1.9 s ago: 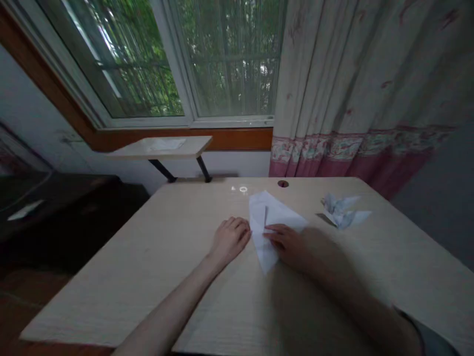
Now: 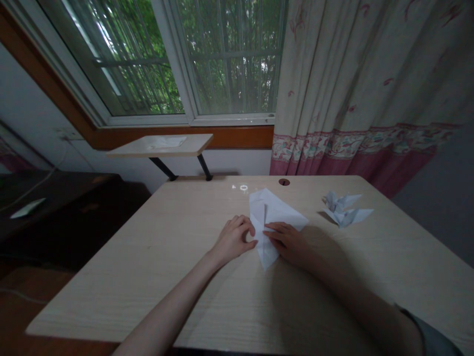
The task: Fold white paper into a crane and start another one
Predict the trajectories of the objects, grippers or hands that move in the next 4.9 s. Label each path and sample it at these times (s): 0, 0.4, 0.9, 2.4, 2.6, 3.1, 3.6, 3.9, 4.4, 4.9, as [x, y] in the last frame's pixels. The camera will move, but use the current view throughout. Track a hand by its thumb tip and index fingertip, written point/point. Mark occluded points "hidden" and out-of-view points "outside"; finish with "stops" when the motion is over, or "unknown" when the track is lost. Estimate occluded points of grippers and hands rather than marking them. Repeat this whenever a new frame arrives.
left hand: [255, 242]/[253, 237] [257, 247]/[253, 242] [259, 255]/[252, 251] [262, 276]/[252, 260] [263, 277]/[252, 259] [267, 279]/[253, 256] [264, 249]/[253, 250] [261, 244]/[255, 247] [263, 247]/[266, 237] [265, 251]/[270, 246]

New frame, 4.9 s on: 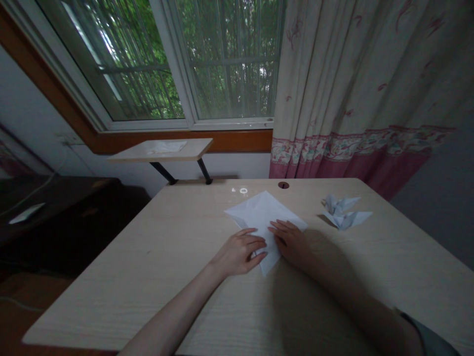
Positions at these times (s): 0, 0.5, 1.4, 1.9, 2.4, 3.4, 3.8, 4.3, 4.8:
white paper being folded: [267, 222] [264, 221] [261, 217] [261, 217] [262, 215] [264, 212] [267, 212] [267, 214] [265, 215]
left hand: [265, 255]/[270, 250] [264, 247]/[263, 237] [261, 250]/[259, 234] [261, 248]/[260, 242] [259, 242]/[258, 243] [255, 237]/[253, 238] [257, 236]/[258, 234] [260, 241]/[261, 233] [259, 241]/[260, 235]
right hand: [280, 237]/[268, 230] [279, 236]/[271, 225] [275, 248]/[267, 237] [275, 248]/[267, 237] [280, 244]/[270, 237] [289, 222]/[291, 227] [287, 222]/[290, 211] [284, 228]/[289, 220] [283, 225]/[281, 221]

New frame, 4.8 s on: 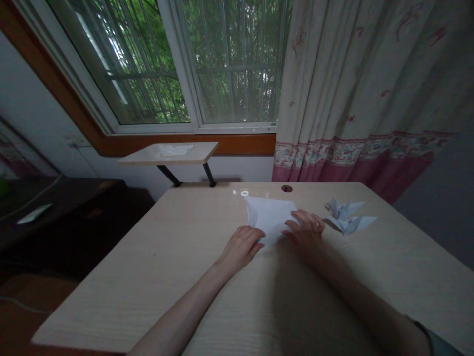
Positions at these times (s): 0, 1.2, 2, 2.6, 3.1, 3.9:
white paper being folded: [270, 219] [267, 219] [263, 224] [260, 225] stops
left hand: [263, 245]/[265, 238] [262, 245]/[265, 237] [271, 259]/[270, 245] [268, 251]/[270, 242] [268, 254]/[273, 241] [270, 255]/[273, 244]
right hand: [287, 229]/[285, 224] [285, 244]/[274, 241] [285, 240]/[275, 237] [285, 241]/[275, 240] [286, 238]/[277, 239] [287, 233]/[289, 237]

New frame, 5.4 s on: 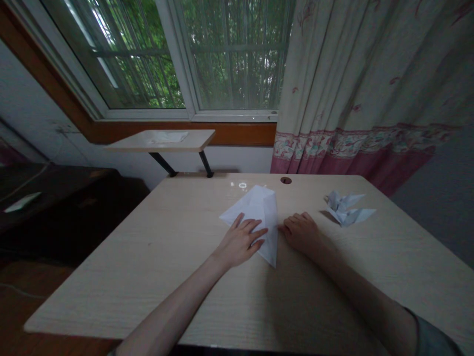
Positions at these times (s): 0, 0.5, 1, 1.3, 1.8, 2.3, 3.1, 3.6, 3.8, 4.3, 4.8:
right hand: [284, 225]/[287, 230] [283, 226]/[284, 226] [283, 231]/[283, 204] [280, 237]/[284, 206] [277, 244]/[277, 210] [273, 254]/[275, 210] [274, 267]/[274, 214] [271, 262]/[272, 212] [270, 257]/[269, 216] [279, 232]/[271, 216] [282, 228]/[273, 212]

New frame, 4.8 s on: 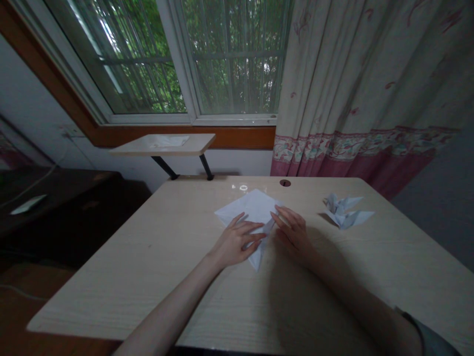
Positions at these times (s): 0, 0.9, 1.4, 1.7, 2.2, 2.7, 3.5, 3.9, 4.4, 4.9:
white paper being folded: [254, 219] [255, 218] [258, 217] [259, 216] [257, 214] [260, 214] [260, 215] [261, 214] [264, 216] [267, 219]
left hand: [258, 243]/[268, 239] [256, 246]/[267, 239] [260, 248]/[266, 242] [266, 266]/[266, 241] [257, 234]/[248, 242] [257, 231]/[254, 213] [259, 238]/[265, 229] [255, 237]/[270, 231] [252, 233]/[264, 227] [253, 234]/[261, 226]
right hand: [281, 231]/[272, 214] [279, 233]/[272, 230] [280, 230]/[278, 235] [282, 228]/[278, 233] [283, 226]/[280, 233] [284, 226]/[280, 231] [280, 230]/[273, 224] [279, 233]/[269, 226] [277, 237]/[269, 232] [278, 239]/[268, 232]

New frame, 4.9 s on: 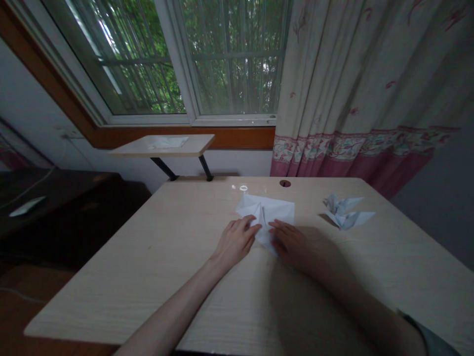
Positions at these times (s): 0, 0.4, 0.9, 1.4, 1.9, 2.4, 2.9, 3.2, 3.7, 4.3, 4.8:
white paper being folded: [267, 220] [274, 222] [279, 225] stops
left hand: [253, 235]/[261, 227] [254, 238]/[265, 232] [253, 243]/[268, 240] [253, 243]/[269, 240] [258, 237]/[260, 233] [258, 234]/[256, 230] [258, 233]/[256, 231] [257, 235]/[254, 233] [260, 241]/[256, 232] [265, 252]/[261, 220] [268, 261]/[261, 217]
right hand: [278, 240]/[268, 233] [276, 240]/[271, 232] [280, 233]/[280, 238] [281, 231]/[282, 233] [279, 231]/[278, 232] [280, 232]/[276, 233] [279, 232]/[276, 233] [279, 233]/[274, 232] [278, 232]/[275, 232] [280, 231]/[275, 224] [279, 230]/[274, 224]

